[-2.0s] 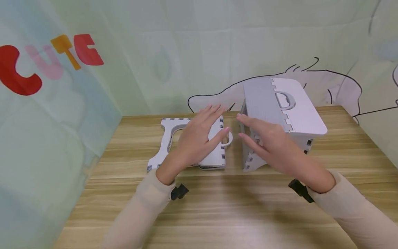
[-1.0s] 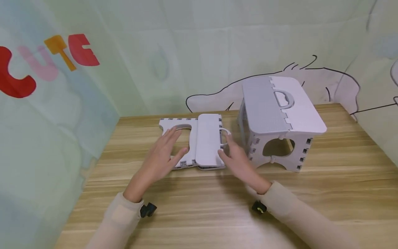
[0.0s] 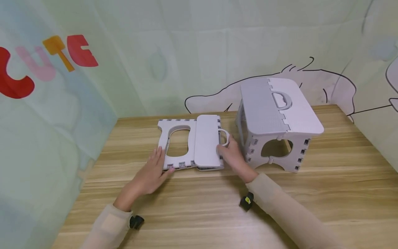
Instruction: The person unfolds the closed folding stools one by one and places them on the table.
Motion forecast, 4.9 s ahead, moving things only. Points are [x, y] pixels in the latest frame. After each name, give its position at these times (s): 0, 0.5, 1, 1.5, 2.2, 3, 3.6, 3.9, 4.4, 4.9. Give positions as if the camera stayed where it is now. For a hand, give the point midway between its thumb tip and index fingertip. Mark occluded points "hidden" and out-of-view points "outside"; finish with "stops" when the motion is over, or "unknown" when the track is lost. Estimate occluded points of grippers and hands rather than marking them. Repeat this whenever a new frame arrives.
grey plastic folding stool: [193, 142] [192, 142] [192, 142] [191, 140] [186, 133] [172, 125] [162, 125] [156, 124] [150, 123] [143, 124]
left hand: [162, 158] [162, 161] [161, 161] [159, 160] [155, 158] [145, 153] [140, 151] [138, 151] [134, 153] [132, 150]
right hand: [218, 139] [216, 137] [215, 135] [216, 132] [209, 119] [184, 104] [165, 99] [156, 96] [143, 92] [129, 90]

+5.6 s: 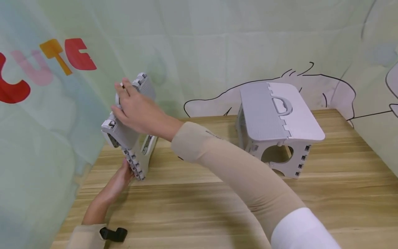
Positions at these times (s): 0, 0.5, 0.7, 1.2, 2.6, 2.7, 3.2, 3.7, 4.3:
grey plastic folding stool: [132, 132] [128, 133] [128, 133] [128, 132] [129, 124] [129, 125] [129, 125] [129, 125] [133, 126]
right hand: [109, 95] [103, 96] [103, 96] [103, 96] [128, 151] [126, 154] [127, 157] [130, 157] [135, 157]

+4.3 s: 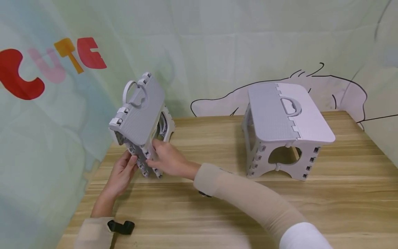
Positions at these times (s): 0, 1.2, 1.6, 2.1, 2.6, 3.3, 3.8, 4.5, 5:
grey plastic folding stool: [141, 124] [149, 125] [151, 125] [154, 125] [157, 126] [159, 126] [161, 126] [163, 126] [164, 127]
right hand: [143, 155] [153, 155] [157, 155] [161, 155] [166, 155] [170, 154] [174, 153] [178, 153] [180, 152]

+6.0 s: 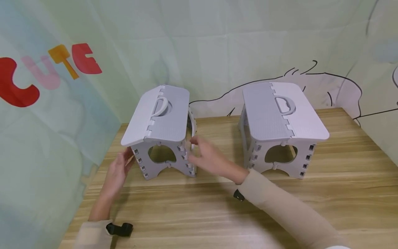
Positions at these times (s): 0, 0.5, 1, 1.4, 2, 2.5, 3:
left hand: [122, 147] [117, 120] [142, 115] [143, 116] [144, 118] stops
right hand: [181, 146] [170, 110] [157, 112] stops

